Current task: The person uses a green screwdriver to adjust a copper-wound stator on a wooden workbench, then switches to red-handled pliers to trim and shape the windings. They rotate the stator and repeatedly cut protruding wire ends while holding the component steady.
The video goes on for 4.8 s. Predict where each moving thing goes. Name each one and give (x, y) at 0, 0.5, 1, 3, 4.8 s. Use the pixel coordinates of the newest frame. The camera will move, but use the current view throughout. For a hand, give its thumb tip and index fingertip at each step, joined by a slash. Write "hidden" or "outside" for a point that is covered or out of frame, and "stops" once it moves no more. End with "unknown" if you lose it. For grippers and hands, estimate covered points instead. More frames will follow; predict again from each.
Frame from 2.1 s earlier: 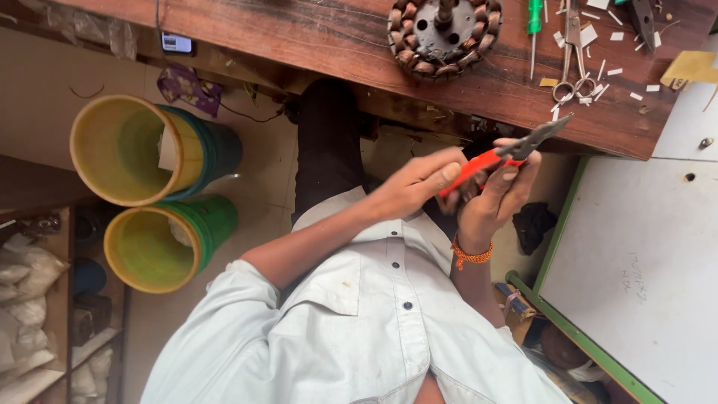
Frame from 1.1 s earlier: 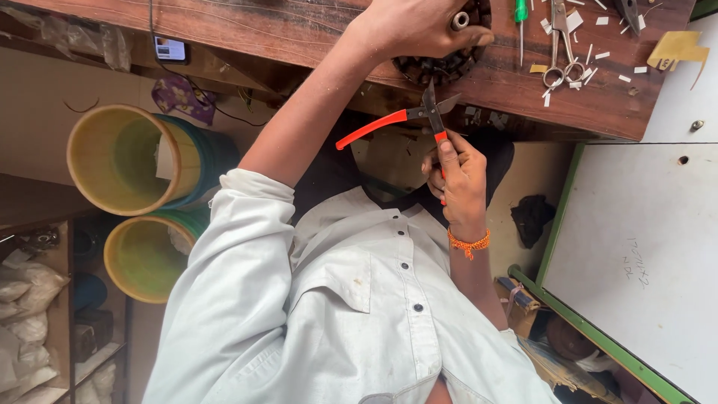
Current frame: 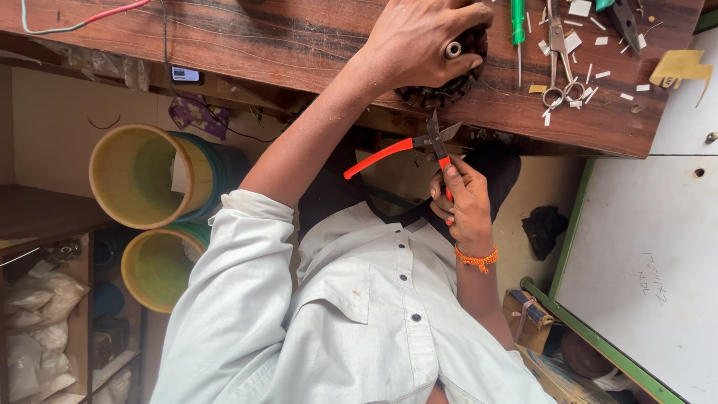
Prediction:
left hand: (475, 58)/(483, 13) (486, 50)/(482, 16) (467, 21)/(469, 5) (412, 105)/(391, 80) (469, 38)/(475, 5)
right hand: (451, 163)/(429, 158) (452, 151)/(427, 152) (459, 148)/(444, 168) (444, 182)/(448, 139) (419, 174)/(394, 161)

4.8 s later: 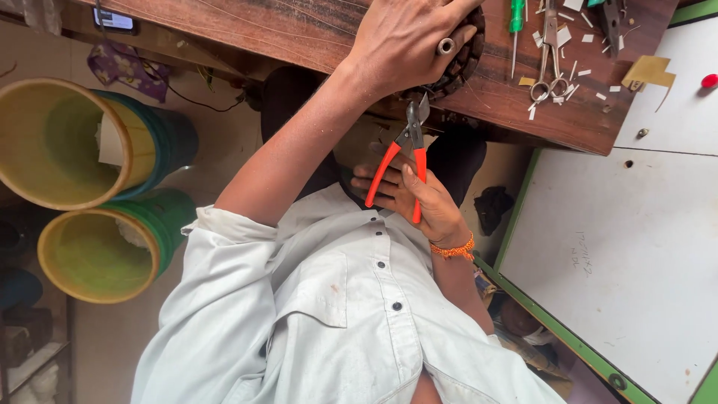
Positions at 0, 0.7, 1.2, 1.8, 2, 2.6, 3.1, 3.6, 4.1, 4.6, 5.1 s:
copper-wound stator: (440, 49) (446, 64) (430, 65) (416, 61) (419, 58) (424, 61) (429, 60) (434, 62) (443, 69) (432, 58) (437, 31)
red-handled cutting pliers: (407, 144) (407, 155) (404, 156) (403, 145) (400, 149) (404, 147) (401, 147) (405, 153) (420, 163) (481, 183) (503, 186)
left hand: (465, 25)/outside (469, 41)/(462, 37) (448, 34)/(446, 22) (432, 29)/outside (431, 26)/outside (438, 29)/outside (447, 28)/(449, 5) (455, 35)/(472, 1) (458, 39)/(487, 2) (454, 27)/outside (413, 48)/(402, 13)
right hand: (407, 165)/(377, 148) (390, 178)/(381, 172) (401, 170)/(391, 166) (421, 148)/(428, 136) (413, 161)/(415, 142) (407, 152)/(417, 142) (407, 153)/(404, 153) (402, 172)/(378, 177) (405, 184)/(398, 192) (470, 193)/(439, 183) (511, 199)/(495, 181)

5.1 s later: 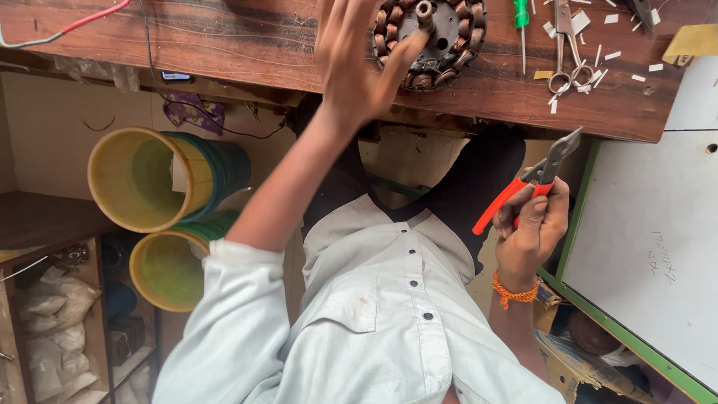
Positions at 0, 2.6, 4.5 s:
copper-wound stator: (430, 36) hidden (457, 18)
red-handled cutting pliers: (532, 183) (436, 131) (508, 173)
right hand: (540, 196)/(524, 179) (464, 148)/(454, 126) (495, 179)/(464, 175)

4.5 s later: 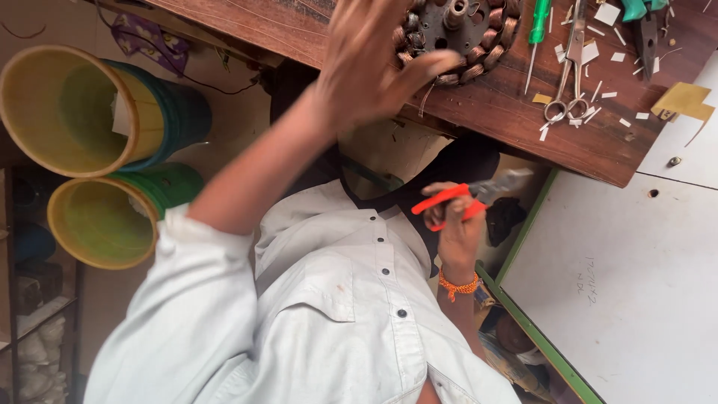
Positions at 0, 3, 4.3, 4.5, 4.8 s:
copper-wound stator: (457, 29) (431, 37) (438, 39) stops
red-handled cutting pliers: (472, 195) (396, 122) (414, 142) (417, 139) (420, 135)
left hand: (427, 72)/(405, 31) (450, 27)/outside (425, 24)/(429, 14) (421, 27)/(421, 17) (417, 32)/(419, 24)
right hand: (458, 200)/(430, 187) (411, 144)/(402, 134) (433, 166)/(418, 152) (439, 163)/(423, 147) (444, 157)/(423, 144)

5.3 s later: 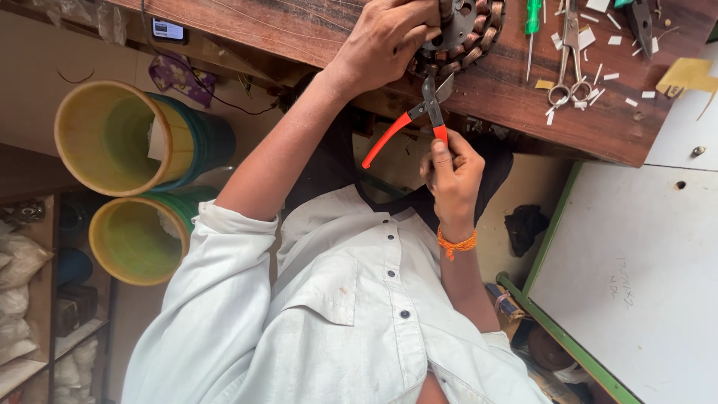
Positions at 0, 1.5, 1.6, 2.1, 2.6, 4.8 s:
copper-wound stator: (451, 27) (463, 24) (462, 23) (452, 23) (445, 7) (445, 7)
red-handled cutting pliers: (424, 118) (433, 111) (432, 110) (434, 107) (436, 110) (506, 140)
left hand: (432, 31)/(432, 26) (445, 43)/(440, 39) (447, 43)/(439, 39) outside (375, 167)/(376, 148) (439, 100)/(451, 105)
right hand: (436, 139)/(427, 131) (441, 137)/(446, 123) (440, 137)/(446, 121) (453, 141)/(451, 112) (443, 146)/(447, 116) (521, 161)/(499, 135)

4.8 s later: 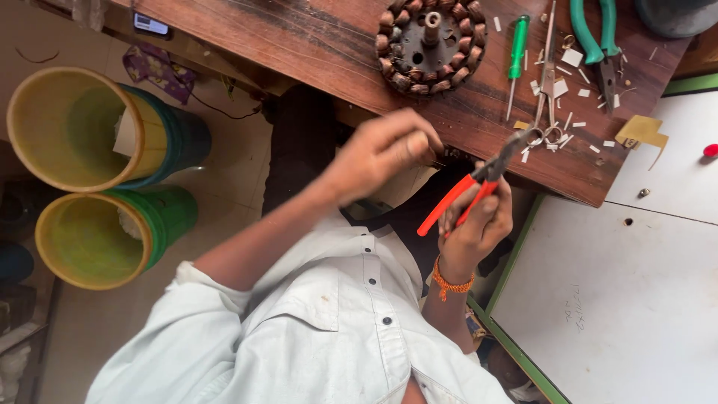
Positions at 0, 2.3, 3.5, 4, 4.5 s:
copper-wound stator: (431, 44) (427, 72) hidden (455, 64) (427, 62)
red-handled cutting pliers: (479, 181) (396, 142) (383, 141) (393, 153) (468, 221)
left hand: (420, 140)/(431, 143) (400, 91)/(381, 67) unknown
right hand: (492, 203)/(473, 174) (419, 167)/(414, 138) (362, 158)/(351, 156) (366, 172)/(367, 169) (459, 224)/(429, 211)

